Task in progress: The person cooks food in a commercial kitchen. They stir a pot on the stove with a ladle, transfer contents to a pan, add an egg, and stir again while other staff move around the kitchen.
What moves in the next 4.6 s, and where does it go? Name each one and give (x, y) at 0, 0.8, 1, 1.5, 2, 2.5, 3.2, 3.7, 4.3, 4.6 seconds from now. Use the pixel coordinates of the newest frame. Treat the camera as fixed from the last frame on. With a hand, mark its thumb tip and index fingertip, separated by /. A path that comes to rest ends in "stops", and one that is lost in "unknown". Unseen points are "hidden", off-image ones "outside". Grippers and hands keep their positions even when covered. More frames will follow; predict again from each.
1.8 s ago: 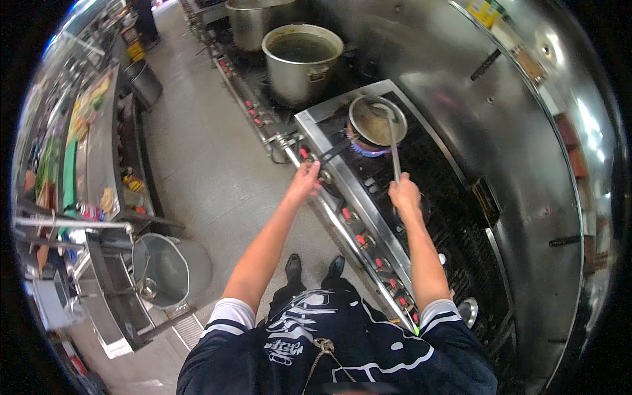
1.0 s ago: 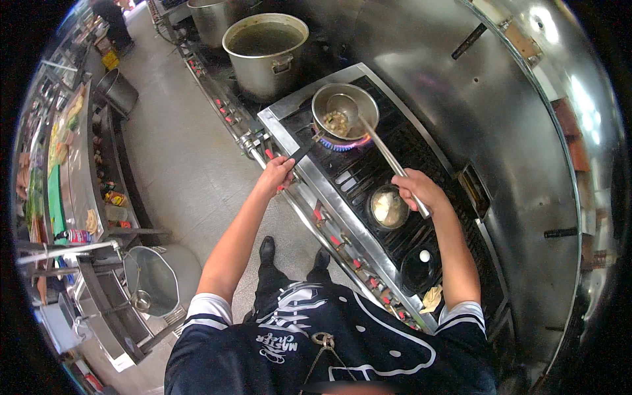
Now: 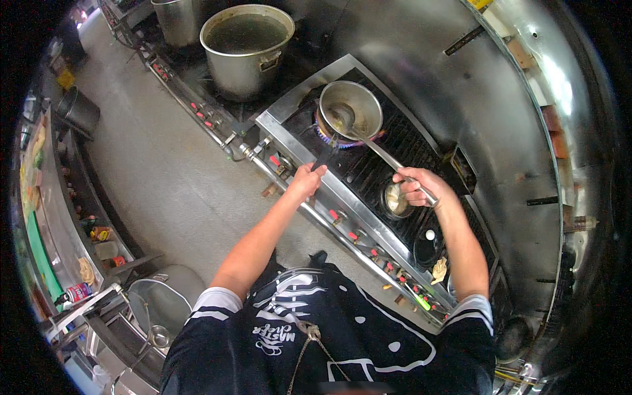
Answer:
long steel ladle: (375, 149) (389, 137) (384, 150) (364, 142) (386, 143) (371, 142) (367, 150) (392, 132) (358, 159) (373, 151)
left hand: (326, 166)/(319, 168) (292, 188)/(290, 179) (289, 184)/(288, 177) (307, 158)/(313, 170) (329, 169)/(316, 181) (326, 175)/(313, 184) (326, 178)/(312, 187) (328, 180)/(317, 188) (333, 179)/(320, 189) (325, 164)/(322, 175)
right hand: (402, 170)/(399, 179) (388, 204)/(392, 201) (389, 208)/(393, 210) (365, 187)/(373, 188) (399, 203)/(402, 208) (376, 189)/(384, 191) (382, 210)/(391, 209) (415, 168)/(421, 179) (378, 188)/(365, 198) (394, 174)/(382, 179)

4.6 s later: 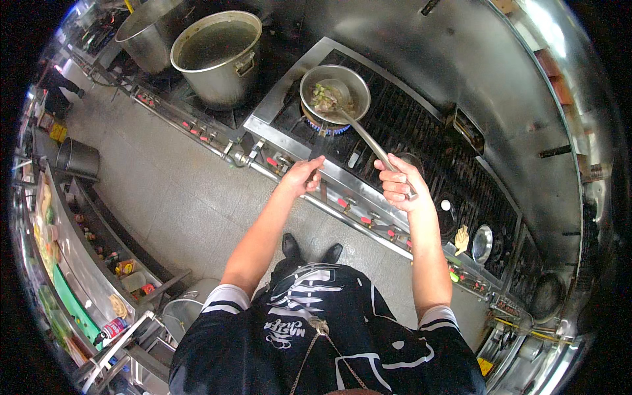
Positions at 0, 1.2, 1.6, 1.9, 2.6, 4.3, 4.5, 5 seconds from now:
steel saucepan with black handle: (335, 96) (337, 95) (336, 95) (336, 95) (338, 96) (342, 102) (344, 103) (347, 105)
long steel ladle: (365, 135) (447, 211) (446, 221) (442, 210) (431, 215) (383, 111) (383, 103) (388, 125)
left hand: (322, 157)/(323, 169) (304, 150)/(297, 158) (292, 145)/(281, 152) (294, 146)/(283, 152) (311, 151)/(312, 164) (321, 172)/(316, 176) (319, 171)/(315, 173) (317, 172)/(315, 171)
right hand: (393, 155)/(381, 164) (469, 254)/(458, 258) (456, 257)/(446, 264) (444, 261)/(444, 265) (417, 282)/(417, 287) (426, 154)/(426, 134) (443, 124)/(430, 106) (435, 174)/(436, 171)

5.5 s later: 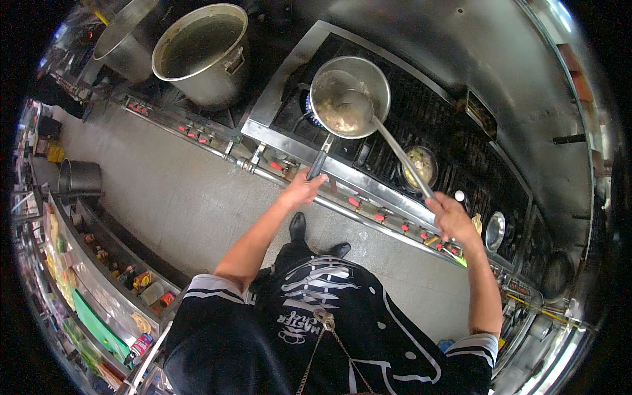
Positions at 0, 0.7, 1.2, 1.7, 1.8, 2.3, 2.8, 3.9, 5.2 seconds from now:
steel saucepan with black handle: (350, 97) (357, 106) (378, 120) (404, 111) (412, 108) (421, 107) (411, 96) (403, 91) (410, 95)
long steel ladle: (391, 142) (374, 172) (403, 181) (460, 221) (456, 222) (450, 213) (463, 219) (462, 162) (430, 137)
left hand: (325, 176)/(323, 176) (342, 186)/(336, 193) (346, 195)/(331, 204) (367, 172)/(350, 182) (376, 165)/(357, 175) (386, 151)/(371, 161) (377, 147)/(363, 152) (256, 165)/(259, 157) (373, 152)/(366, 163)
right hand: (429, 200)/(429, 202) (398, 223)/(382, 231) (432, 225)/(415, 232) (472, 270)/(459, 271) (467, 271)/(454, 272) (435, 279)/(436, 278) (453, 282)/(442, 280) (479, 243)/(465, 234) (424, 184)/(431, 184)

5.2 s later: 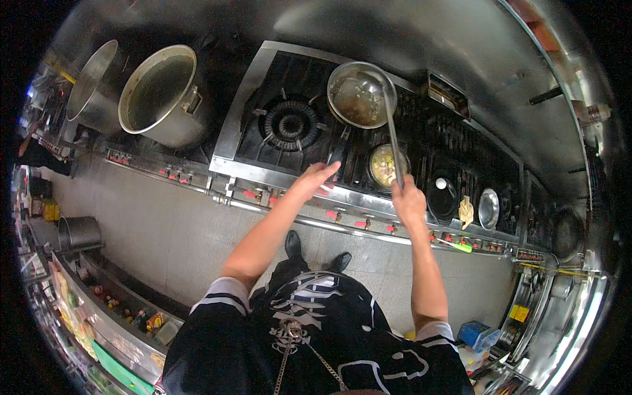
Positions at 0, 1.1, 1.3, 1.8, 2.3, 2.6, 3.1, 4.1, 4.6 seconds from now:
steel saucepan with black handle: (361, 96) (377, 83) (376, 83) (398, 102) (406, 124) (400, 135) (407, 144) (413, 141) (395, 131)
long steel ladle: (392, 133) (384, 153) (415, 161) (454, 143) (462, 158) (443, 179) (446, 193) (433, 196) (441, 200)
left hand: (337, 162)/(335, 174) (343, 174)/(336, 182) (334, 169)/(327, 178) (324, 171)/(311, 179) (331, 189)/(316, 198) (332, 199)/(313, 202) (333, 205)/(315, 201) (339, 195)/(322, 193) (327, 182)/(310, 177)
right hand: (395, 182)/(404, 180) (391, 230)/(397, 229) (445, 229)/(456, 227) (487, 202)/(492, 196) (488, 206)/(491, 197) (469, 220)/(472, 210) (465, 228)/(469, 221) (456, 240)/(461, 235) (465, 258)/(470, 253)

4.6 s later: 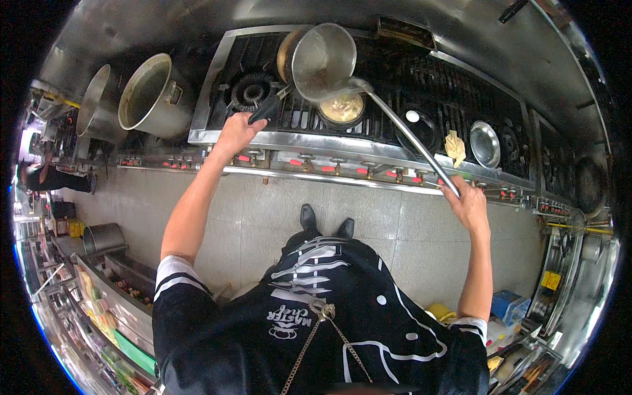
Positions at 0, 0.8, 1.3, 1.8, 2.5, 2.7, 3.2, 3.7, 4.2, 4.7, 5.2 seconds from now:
steel saucepan with black handle: (320, 62) (267, 98) (270, 98) (270, 98) (269, 97) (268, 97) (246, 81) (238, 76) stops
long steel ladle: (398, 122) (372, 146) (370, 145) (372, 145) (357, 121) (329, 123) (363, 94) (377, 137) (370, 145) (370, 146) (348, 108)
left hand: (264, 122)/(253, 123) (255, 174)/(251, 188) (258, 175)/(261, 188) (257, 176)/(262, 185) (257, 170)/(258, 184) (258, 169)/(258, 182) (244, 147)/(246, 160) (237, 135)/(247, 144) (220, 147)/(241, 154) (259, 233)/(258, 237) (261, 246)/(262, 249)
right hand: (445, 189)/(453, 183) (397, 202)/(392, 213) (395, 200)/(390, 211) (399, 197)/(393, 209) (400, 187)/(391, 198) (357, 187)/(356, 195) (383, 175)/(383, 181) (401, 203)/(395, 212) (392, 202)/(389, 211) (394, 203)/(390, 212) (397, 170)/(386, 183)

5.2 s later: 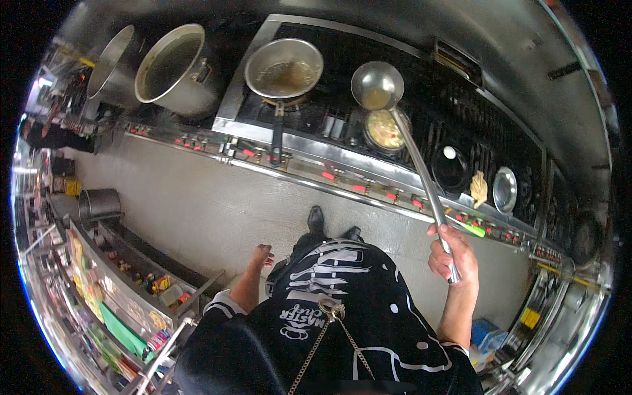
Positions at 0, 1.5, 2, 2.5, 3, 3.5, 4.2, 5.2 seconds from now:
long steel ladle: (413, 150) (432, 142) (458, 141) (446, 165) (443, 165) (446, 165) (449, 124) (507, 155)
left hand: (270, 246)/(269, 248) (334, 274)/(332, 274) (349, 281)/(348, 282) (333, 267)/(332, 267) (329, 271)/(330, 272) (333, 269)/(333, 269) (333, 274)/(334, 274) (331, 262)/(332, 264)
right hand: (445, 225)/(432, 233) (475, 184)/(477, 180) (493, 193)/(490, 198) (484, 207)/(480, 213) (479, 207)/(474, 214) (482, 202)/(478, 211) (492, 152)/(484, 165) (519, 209)/(514, 208)

